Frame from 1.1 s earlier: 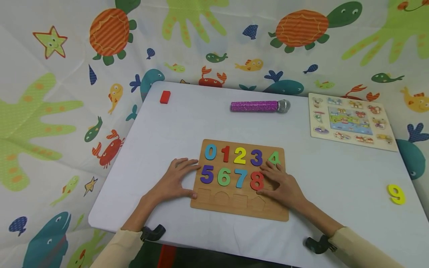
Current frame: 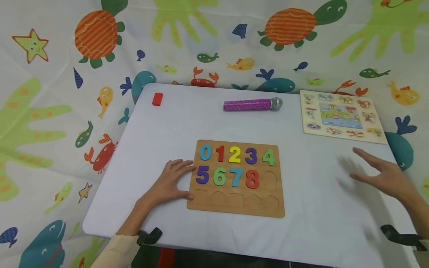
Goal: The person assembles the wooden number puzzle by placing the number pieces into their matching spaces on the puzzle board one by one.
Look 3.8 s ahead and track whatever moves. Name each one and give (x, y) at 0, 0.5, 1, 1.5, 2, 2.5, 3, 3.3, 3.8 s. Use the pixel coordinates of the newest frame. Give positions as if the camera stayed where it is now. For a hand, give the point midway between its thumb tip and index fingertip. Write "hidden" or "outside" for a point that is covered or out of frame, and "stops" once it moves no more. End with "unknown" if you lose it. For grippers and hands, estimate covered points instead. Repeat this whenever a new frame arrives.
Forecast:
yellow number 9 puzzle piece: (387, 186) (387, 186) (385, 185) (384, 183) (383, 180) (330, 162) (286, 169) (278, 175) (270, 179)

